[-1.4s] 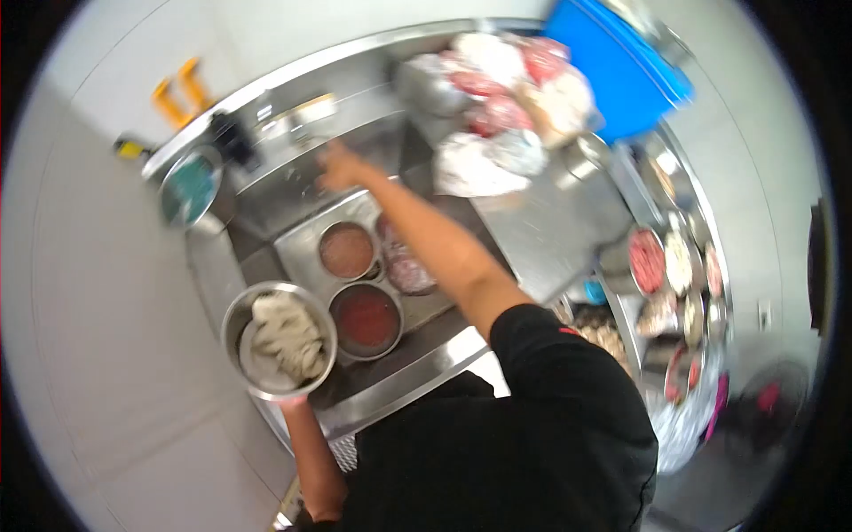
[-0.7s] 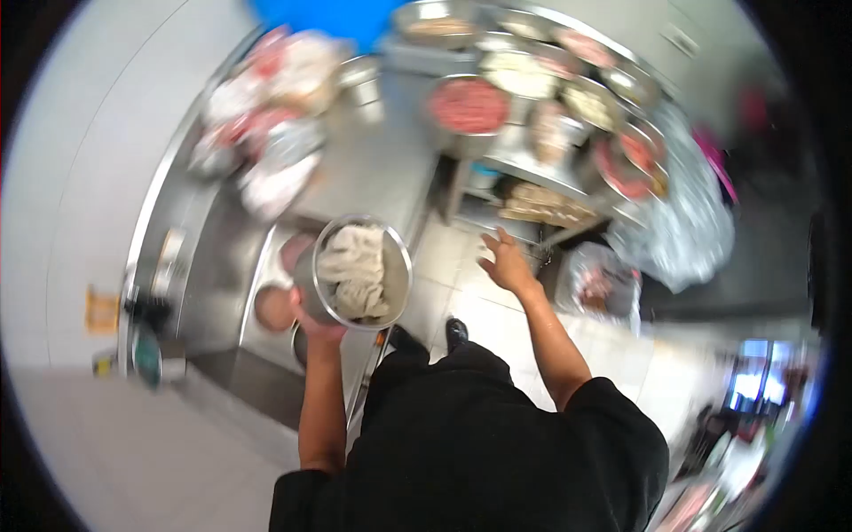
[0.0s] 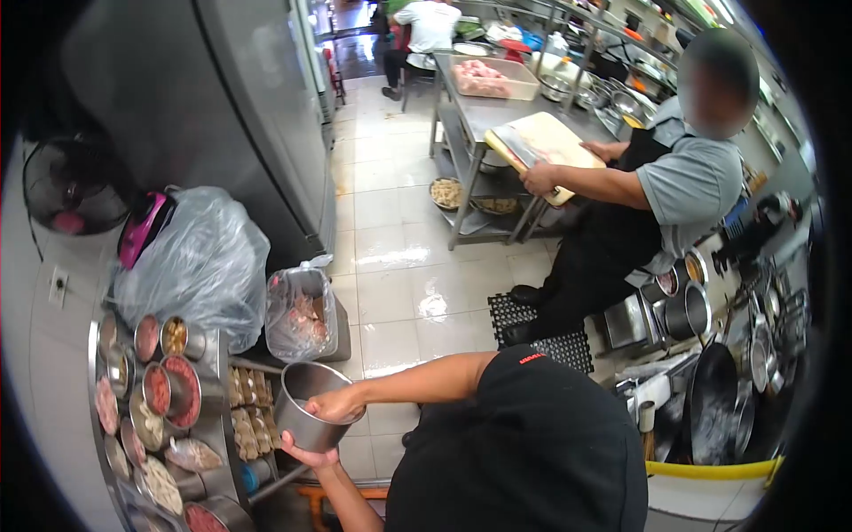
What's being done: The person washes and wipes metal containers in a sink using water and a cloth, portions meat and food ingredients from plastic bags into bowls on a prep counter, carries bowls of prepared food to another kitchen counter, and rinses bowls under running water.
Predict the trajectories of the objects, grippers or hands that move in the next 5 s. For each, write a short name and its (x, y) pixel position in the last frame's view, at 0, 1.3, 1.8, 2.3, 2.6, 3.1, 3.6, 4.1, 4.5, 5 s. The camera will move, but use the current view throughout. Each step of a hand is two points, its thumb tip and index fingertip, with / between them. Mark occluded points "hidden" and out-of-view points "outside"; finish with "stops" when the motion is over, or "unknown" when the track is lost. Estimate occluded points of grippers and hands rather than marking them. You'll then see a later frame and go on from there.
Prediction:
steel pot: (314, 406) (325, 180) (356, 130) (334, 142) (317, 179) (287, 259) (275, 367) (252, 389) (236, 414) (241, 459)
beige cloth: (314, 406) (341, 198) (357, 138) (342, 165) (332, 183) (280, 252) (259, 277) (144, 240) (156, 254) (155, 253)
left hand: (283, 433)/(297, 402) (296, 189)/(313, 188) (329, 137)/(343, 139) (319, 155)/(325, 159) (302, 195)/(299, 198) (277, 289)/(277, 278) (285, 404)/(275, 389) (295, 444)/(263, 426) (287, 456)/(260, 444) (291, 482)/(266, 473)
right hand: (315, 430)/(302, 432) (325, 175)/(313, 186) (352, 138)/(347, 136) (339, 175)/(334, 184) (306, 186)/(306, 200) (280, 244)/(266, 253) (249, 258)/(235, 263) (152, 235)/(141, 233) (161, 244)/(153, 235) (163, 436)/(163, 442)

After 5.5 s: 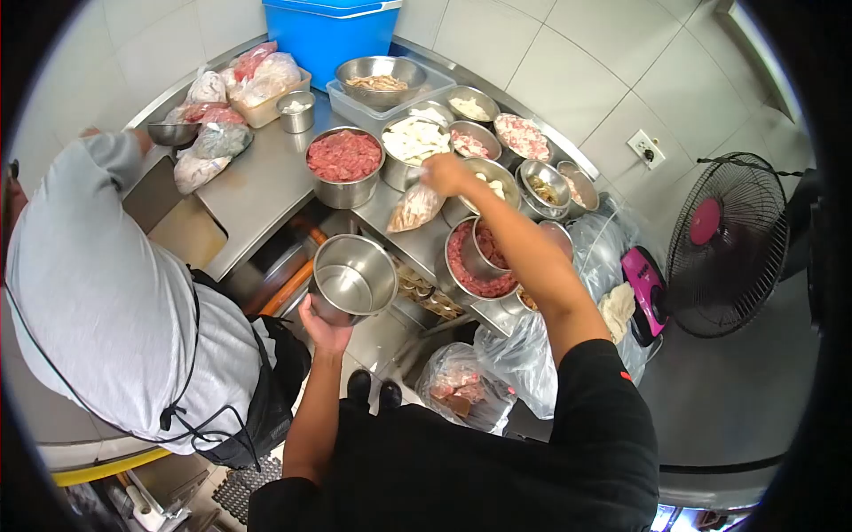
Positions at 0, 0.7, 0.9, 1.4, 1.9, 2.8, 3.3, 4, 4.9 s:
steel pot: (351, 279) (417, 212) stops
clear plastic bag for meat strips: (415, 205) (482, 133) (462, 149) (371, 230) (341, 202) (392, 163) (416, 140) (426, 140) (415, 170)
left hand: (306, 296)/(327, 276) (377, 230)/(374, 228) (372, 226)/(365, 228) (404, 201)/(396, 170) (357, 181)/(357, 192) (415, 152)/(412, 141) (426, 124)/(420, 110) (413, 112)/(408, 101) (413, 145)/(406, 134)
right hand: (425, 180)/(428, 173) (518, 91)/(512, 93) (489, 113)/(480, 113) (390, 191)/(375, 190) (380, 211)/(385, 186) (414, 155)/(424, 155) (442, 140)/(437, 135) (446, 159)/(442, 157) (436, 189)/(426, 180)

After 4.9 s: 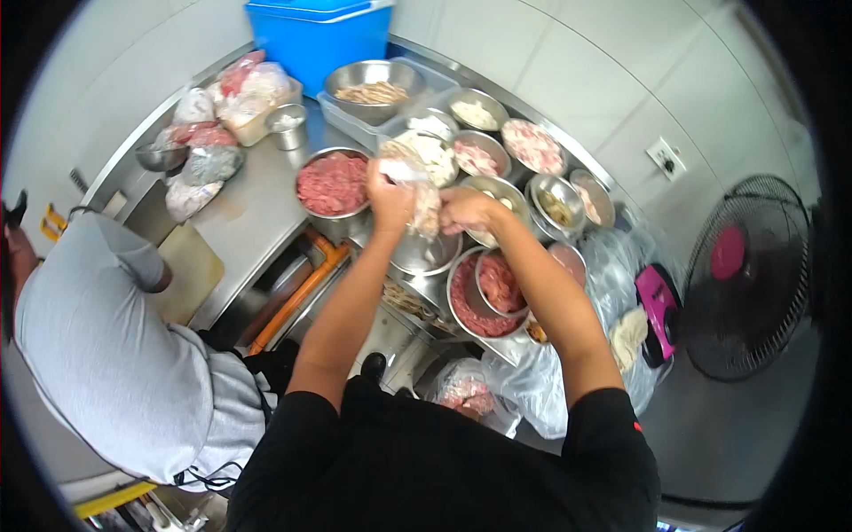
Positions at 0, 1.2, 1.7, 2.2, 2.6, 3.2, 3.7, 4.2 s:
clear plastic bag for meat strips: (415, 193) (407, 204) (419, 208) (413, 205) (424, 209) (425, 207) (435, 211) (424, 215)
left hand: (409, 175)/(400, 164) (388, 183)/(365, 171) (418, 203)/(403, 173) (412, 188)/(396, 167) (418, 181)/(406, 166) (407, 166)/(418, 169) (419, 158)/(428, 163) (410, 162)/(425, 165)
right hand: (437, 220)/(426, 209) (442, 205)/(445, 206) (442, 194)/(441, 195) (453, 203)/(452, 205) (451, 204)/(452, 207) (451, 200)/(451, 204) (458, 203)/(457, 208) (435, 205)/(437, 210)

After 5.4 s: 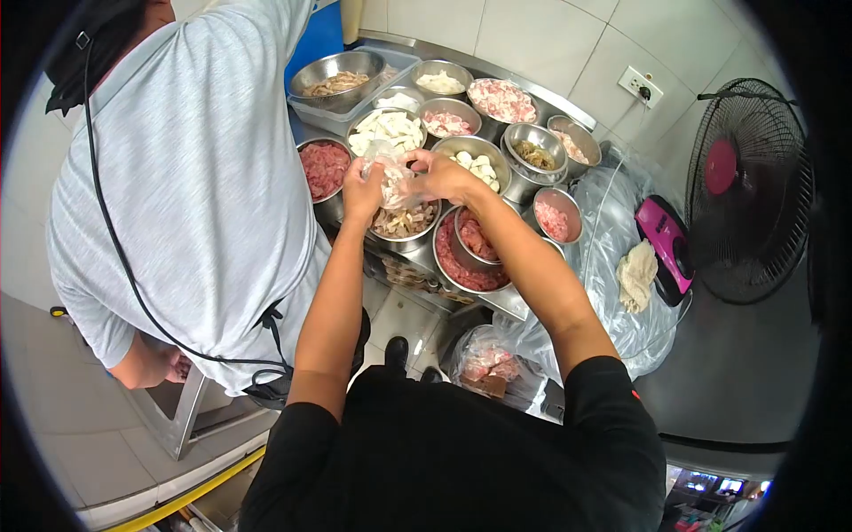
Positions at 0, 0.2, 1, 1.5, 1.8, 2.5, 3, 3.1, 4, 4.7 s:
clear plastic bag for meat strips: (393, 176) (397, 181) (389, 182) (381, 184) (379, 183) (389, 176) (394, 188) (395, 183) (394, 145) (422, 151)
left hand: (385, 162)/(383, 161) (396, 168)/(390, 162) (405, 194)/(394, 175) (380, 186)/(380, 179) (378, 185)/(378, 166) (390, 200)/(384, 158) (388, 217)/(378, 157) (388, 216)/(376, 156) (399, 182)/(396, 151) (396, 176)/(399, 169)
right hand: (404, 181)/(402, 170) (412, 185)/(405, 171) (398, 175)/(406, 179) (400, 172)/(394, 170) (409, 190)/(395, 177) (406, 189)/(402, 171) (411, 144)/(421, 153) (410, 139)/(420, 151) (390, 157)/(401, 129) (447, 146)/(441, 142)

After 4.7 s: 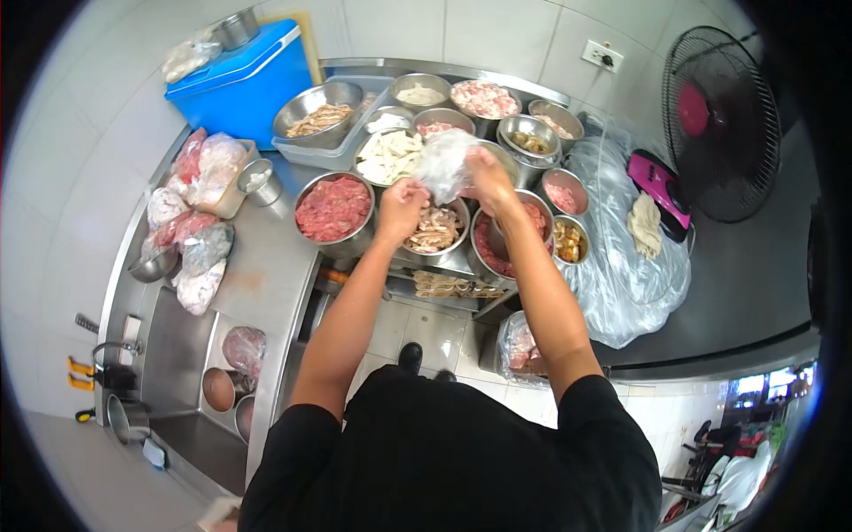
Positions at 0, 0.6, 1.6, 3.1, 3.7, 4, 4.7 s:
clear plastic bag for meat strips: (445, 164) (553, 202) hidden hidden hidden hidden hidden
steel pot of sliced red meat: (333, 211) (333, 211) (333, 211) (300, 216) (543, 280) (685, 432) outside
left hand: (425, 193)/(426, 185) (470, 204)/(470, 196) (408, 237)/(389, 227) (267, 244)/(264, 247) (443, 285)/(428, 265) (671, 410)/(677, 395) (621, 469)/(620, 466)
right hand: (468, 153)/(459, 151) (584, 196)/(559, 184) (441, 234)/(445, 224) (333, 210)/(345, 210) (606, 319)/(612, 320) (675, 451)/(678, 446) outside

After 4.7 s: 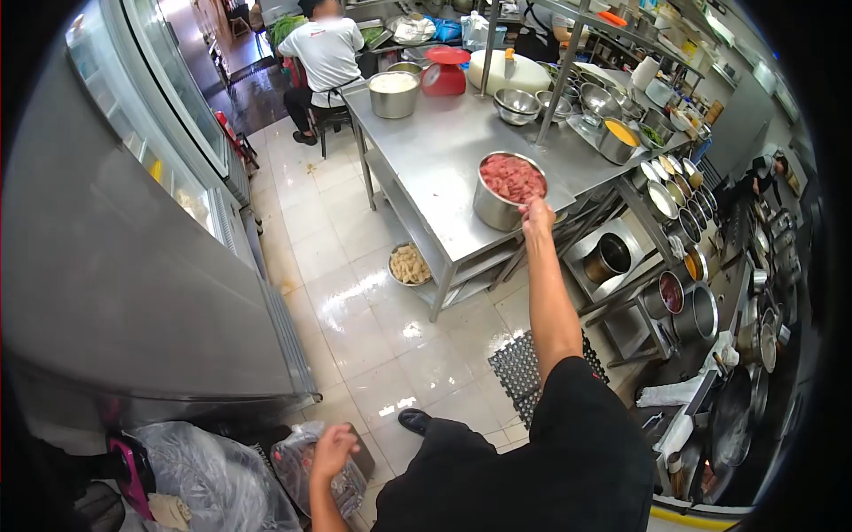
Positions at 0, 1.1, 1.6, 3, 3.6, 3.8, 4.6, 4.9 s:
steel pot of sliced red meat: (509, 188) hidden hidden (522, 159) hidden hidden hidden hidden
two stacked steel pots of red meat: outside outside outside (429, 169) hidden hidden hidden hidden
left hand: (352, 437)/(351, 430) outside outside (399, 322)/(392, 310) (344, 517)/(343, 517) outside outside outside
right hand: (530, 195)/(532, 196) (299, 525)/(309, 523) outside (455, 187)/(459, 191) (330, 227)/(324, 229) (238, 468)/(234, 466) outside outside

